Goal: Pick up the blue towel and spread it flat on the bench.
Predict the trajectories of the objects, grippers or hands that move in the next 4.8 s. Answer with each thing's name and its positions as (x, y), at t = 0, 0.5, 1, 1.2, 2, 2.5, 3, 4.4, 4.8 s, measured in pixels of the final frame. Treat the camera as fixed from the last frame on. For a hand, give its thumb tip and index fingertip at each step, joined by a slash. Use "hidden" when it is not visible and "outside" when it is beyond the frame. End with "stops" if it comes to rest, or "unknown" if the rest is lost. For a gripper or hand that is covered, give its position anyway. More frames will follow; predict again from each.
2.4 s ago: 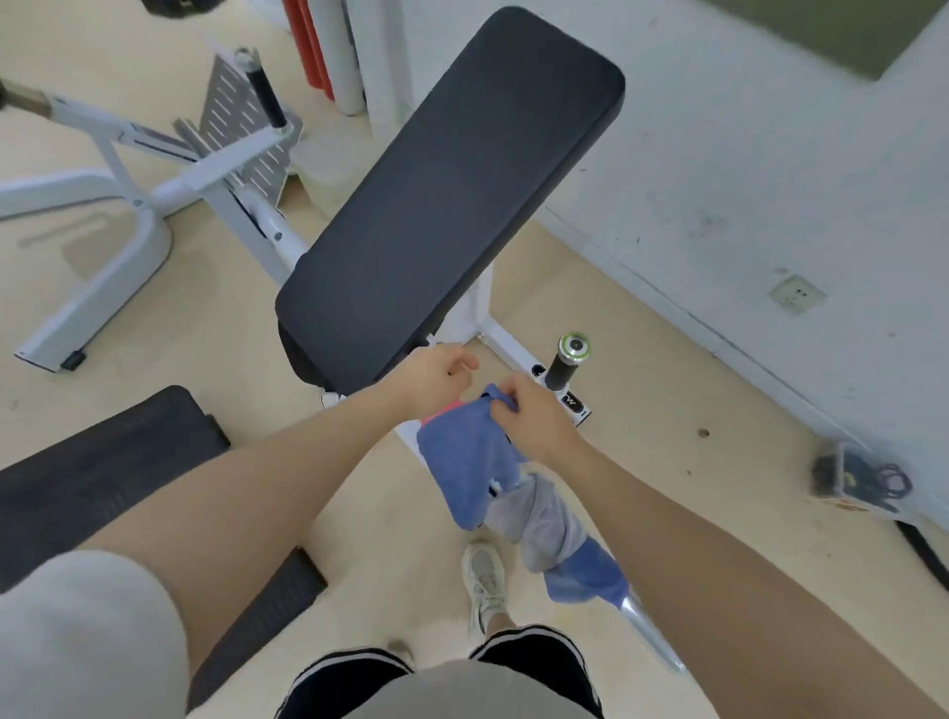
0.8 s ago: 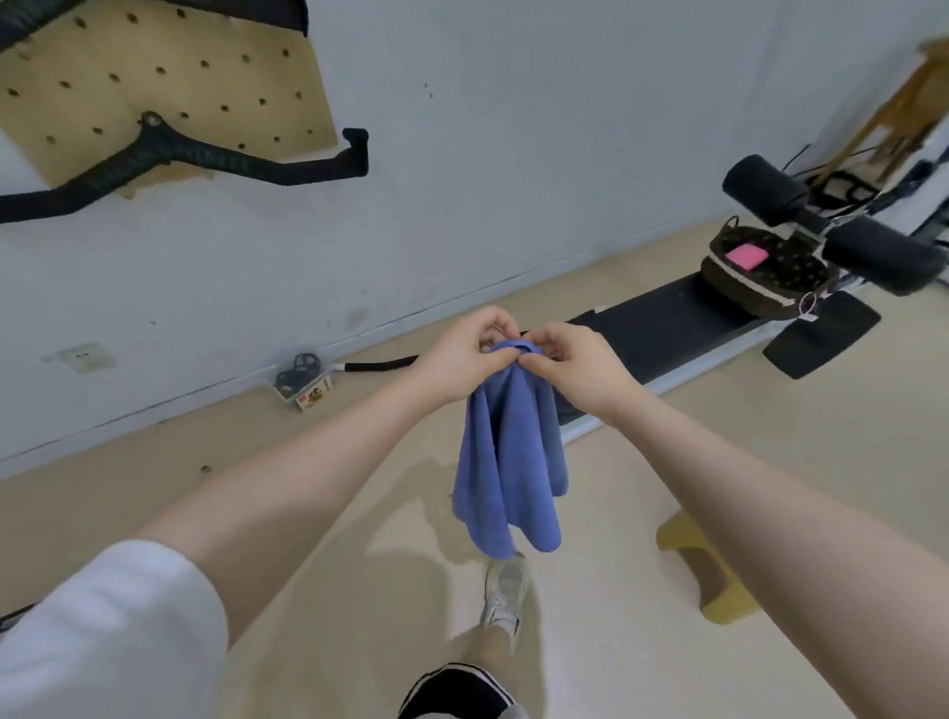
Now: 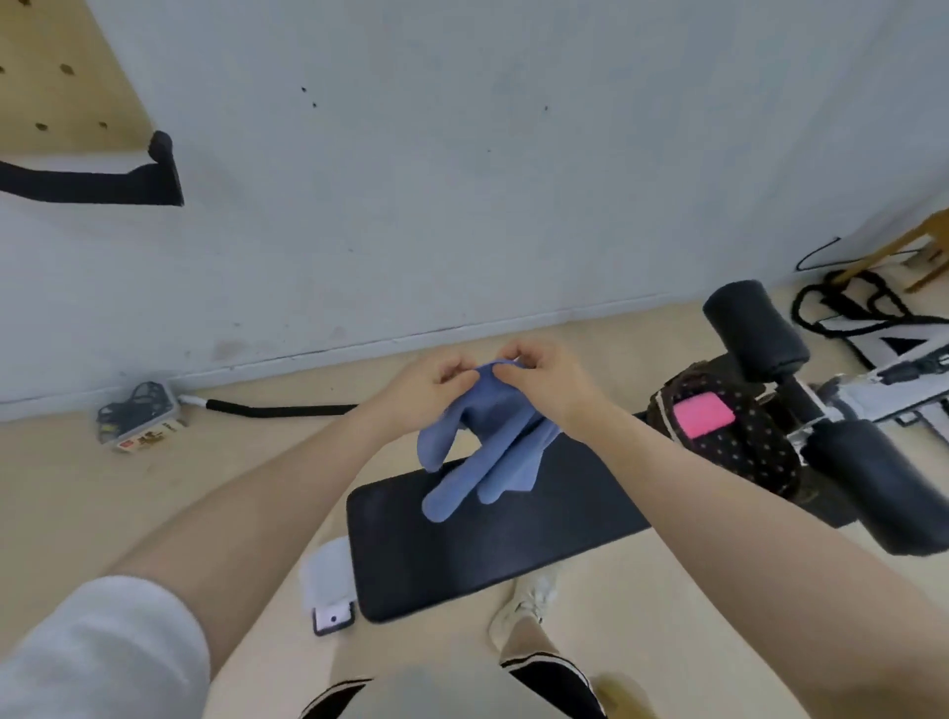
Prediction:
blue towel: (489, 430) (540, 427) (510, 464) (533, 447) (563, 538) (549, 522) (529, 540) (477, 545) (503, 538)
left hand: (468, 375)/(473, 390) (513, 386)/(521, 391) (472, 466)/(475, 474) (479, 437)/(484, 424) (516, 558)/(511, 545) (454, 516)/(446, 524) (408, 582)/(400, 579) (343, 594)/(319, 586) (510, 529)/(504, 502)
right hand: (496, 364)/(498, 373) (548, 377)/(546, 383) (537, 407)/(536, 415) (596, 378)/(593, 382) (540, 513)/(558, 521) (455, 508)/(444, 515) (417, 537)/(413, 539) (379, 518)/(341, 510) (538, 491)/(528, 470)

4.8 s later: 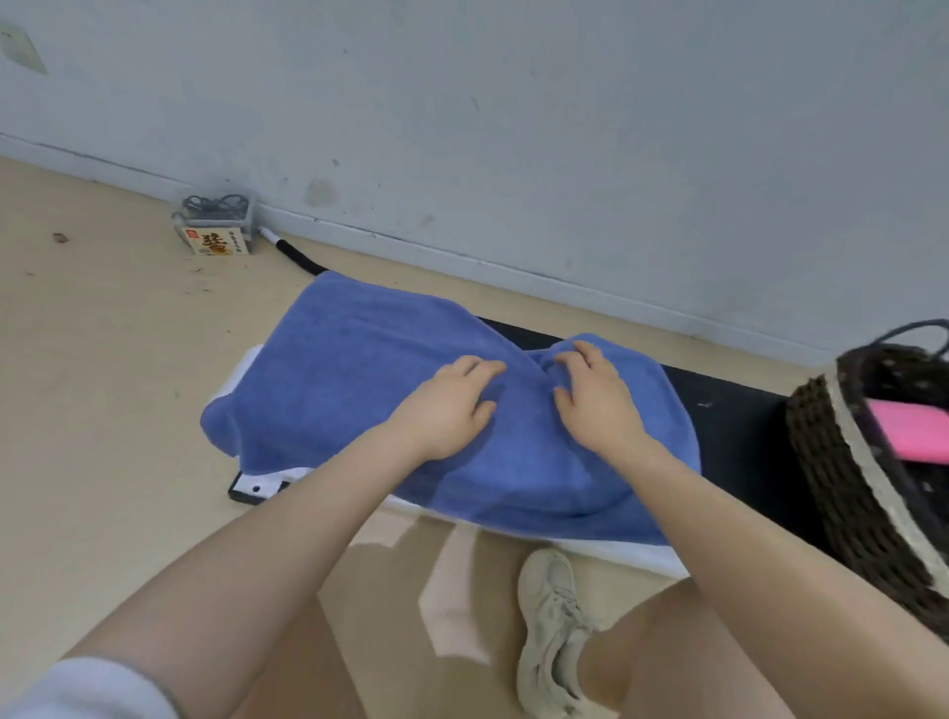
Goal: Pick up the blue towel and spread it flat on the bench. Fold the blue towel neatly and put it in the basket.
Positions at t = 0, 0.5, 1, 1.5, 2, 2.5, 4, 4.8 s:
blue towel: (474, 422) (463, 411) (477, 418) (455, 405) (485, 412) (492, 407) (501, 434) (416, 393)
left hand: (488, 398)/(500, 364) (616, 486)/(603, 407) (634, 493)/(617, 426) (569, 389)/(557, 351) (591, 375)/(581, 338) (635, 436)/(603, 379) (637, 566)/(656, 472) (215, 427)/(209, 400)
right hand: (561, 387)/(559, 358) (687, 504)/(699, 509) (734, 473)/(742, 495) (656, 385)/(655, 388) (731, 373)/(715, 362) (644, 429)/(638, 387) (753, 540)/(768, 531) (344, 398)/(321, 388)

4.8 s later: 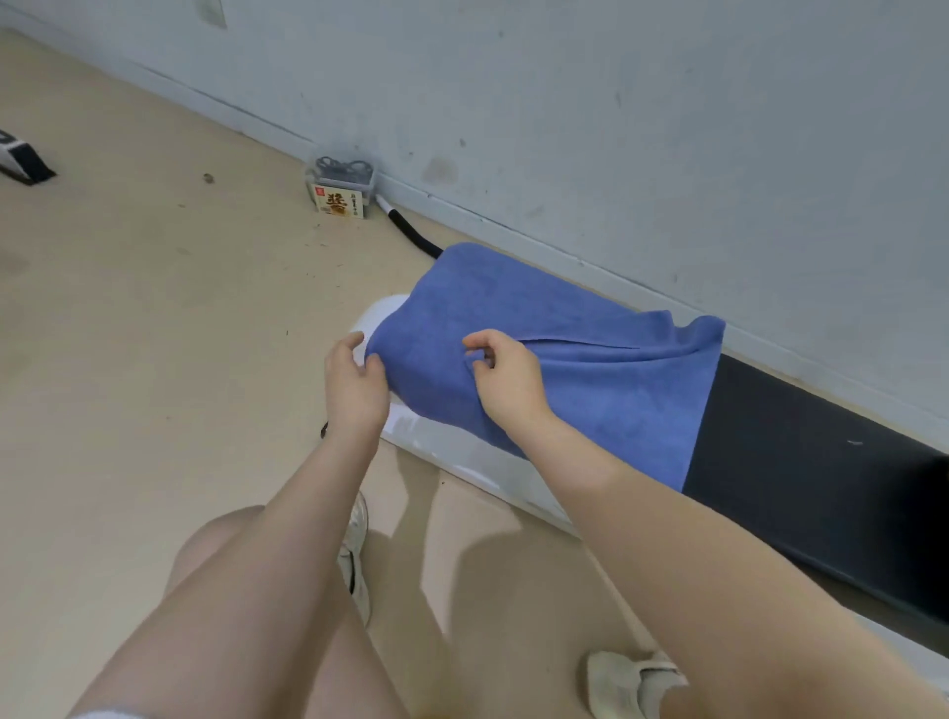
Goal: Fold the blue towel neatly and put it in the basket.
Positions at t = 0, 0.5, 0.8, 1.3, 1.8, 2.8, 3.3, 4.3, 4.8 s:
blue towel: (556, 363) (551, 366) (582, 374) (628, 389) (649, 396) (714, 428) (731, 442) (832, 467) (853, 455)
left hand: (369, 357)/(362, 332) (391, 359)/(394, 384) (492, 388)/(504, 374) (616, 398)/(622, 399) (642, 407)/(655, 416) (770, 376)/(771, 398) (803, 388)/(828, 429) (666, 303)/(703, 310) (730, 202)/(771, 203)
right hand: (487, 354)/(465, 341) (489, 368)/(489, 371) (524, 375)/(524, 374) (644, 399)/(628, 393) (662, 413)/(658, 416) (693, 434)/(718, 414) (751, 447)/(755, 456) outside outside

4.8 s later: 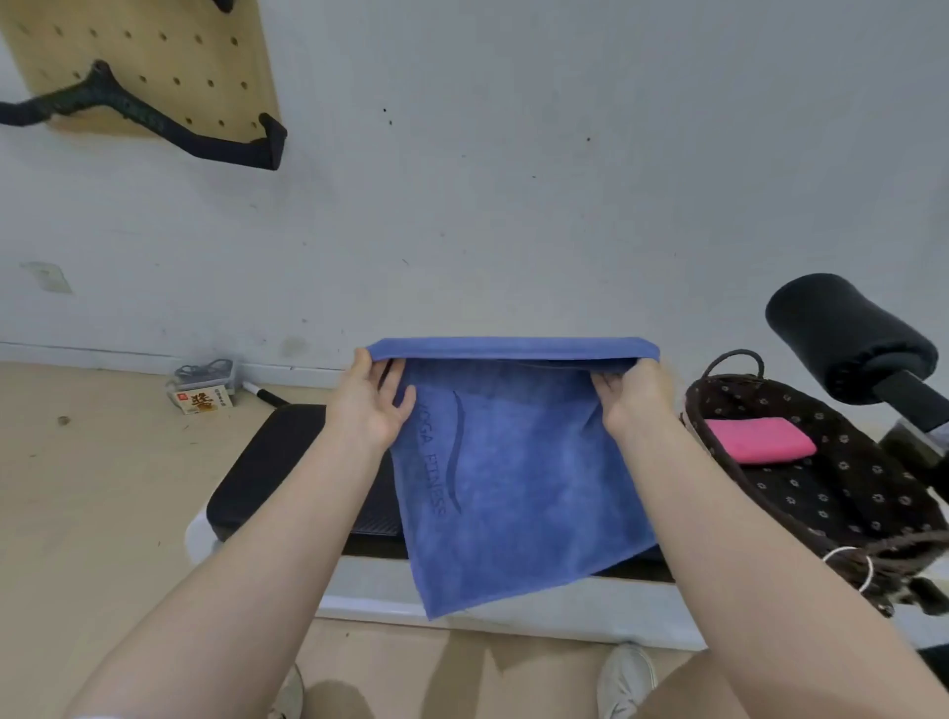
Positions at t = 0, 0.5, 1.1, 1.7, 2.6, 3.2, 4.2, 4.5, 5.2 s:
blue towel: (516, 460) (515, 382) (499, 475) (502, 494) (504, 508) (499, 506) (494, 471) stops
left hand: (367, 339)/(388, 333) (396, 395)/(406, 402) (373, 502)/(392, 497) (382, 524)/(384, 522) (427, 426)/(417, 415) (414, 419)/(414, 423) (441, 456)/(434, 464) (432, 486)/(425, 473) (395, 450)/(399, 468)
right hand: (624, 363)/(624, 337) (634, 416)/(621, 407) (625, 528)/(603, 518) (620, 531)/(618, 539) (586, 450)/(577, 454) (583, 430)/(575, 425) (544, 452)/(545, 458) (569, 487)/(571, 489) (604, 481)/(598, 477)

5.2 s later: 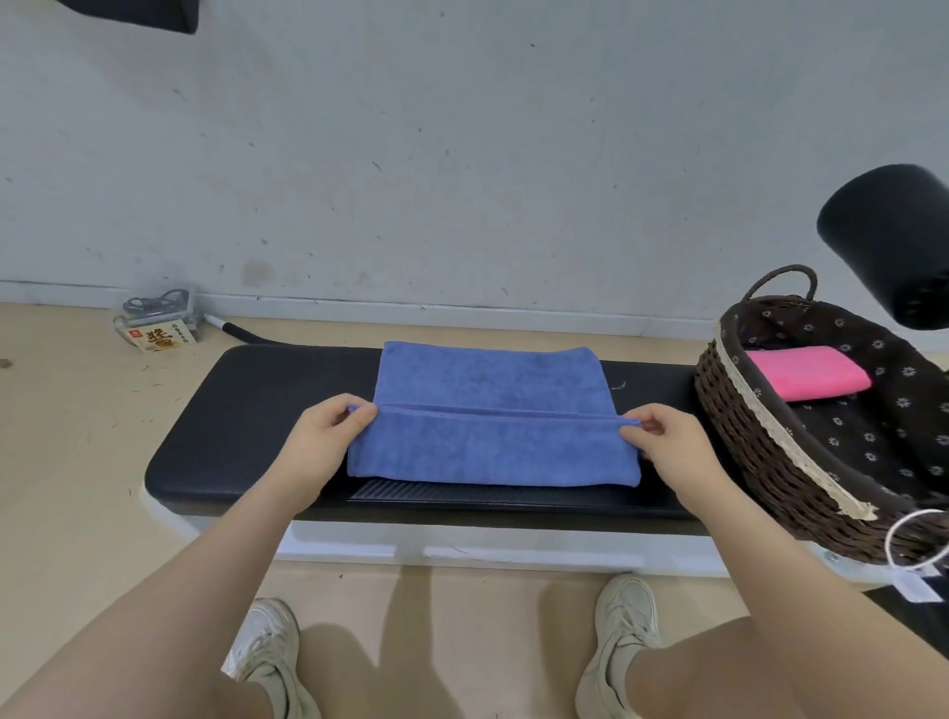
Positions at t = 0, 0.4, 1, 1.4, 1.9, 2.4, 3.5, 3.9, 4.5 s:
blue towel: (495, 418) (499, 450) (488, 454) (483, 461) (503, 423) (500, 425) (519, 422) (512, 417) (472, 418)
left hand: (371, 403)/(378, 424) (364, 407)/(385, 432) (357, 387)/(353, 416) (364, 396)/(361, 402) (404, 352)/(390, 354) (476, 417)/(456, 372) (546, 448)/(530, 394) (497, 393)/(495, 364) (419, 393)/(425, 405)
right hand: (623, 430)/(617, 426) (654, 410)/(613, 417) (612, 375)/(600, 389) (587, 384)/(591, 396) (608, 368)/(605, 364) (489, 416)/(492, 378) (624, 398)/(613, 399) (546, 368)/(554, 330) (456, 389)/(444, 375)

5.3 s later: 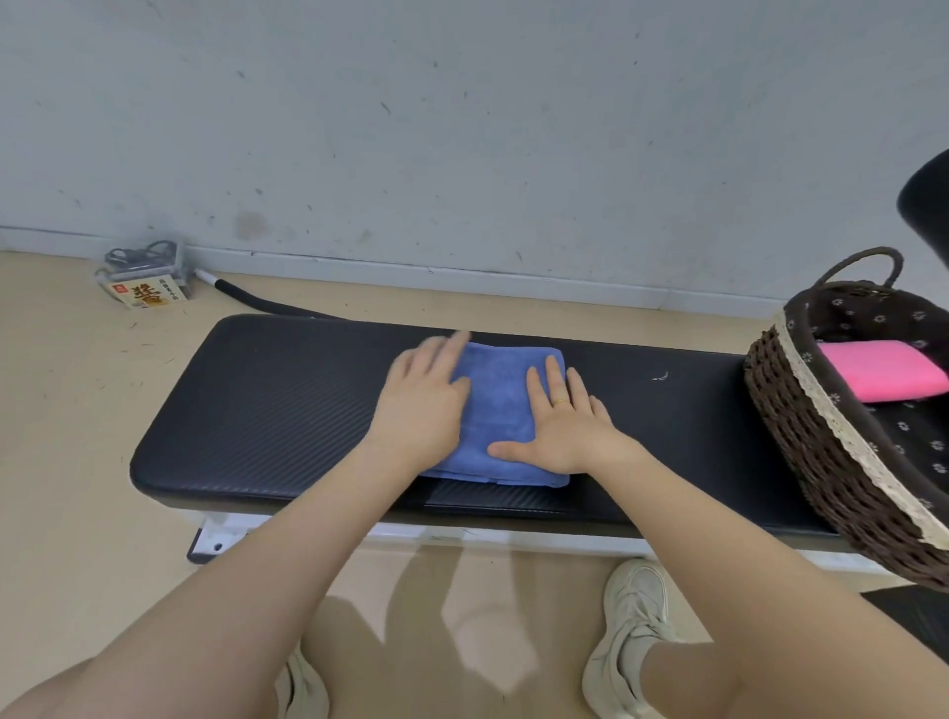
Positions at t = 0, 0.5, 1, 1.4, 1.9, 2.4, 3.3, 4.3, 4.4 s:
blue towel: (497, 414) (513, 419) (553, 426) (521, 427) (513, 426) (596, 462) (915, 398) (889, 428) (899, 425)
left hand: (451, 397)/(455, 392) (518, 453)/(491, 368) (600, 470)/(567, 390) (506, 379)/(502, 368) (495, 388)/(482, 360) (556, 457)/(592, 398) (922, 381)/(915, 347) (875, 453)/(807, 436) (903, 453)/(848, 451)
right hand: (486, 444)/(529, 366) (558, 417)/(580, 408) (580, 428)/(579, 410) (526, 428)/(523, 454) (501, 439)/(546, 431) (621, 470)/(604, 439) (939, 392)/(927, 386) (930, 443)/(890, 425) (930, 440)/(899, 430)

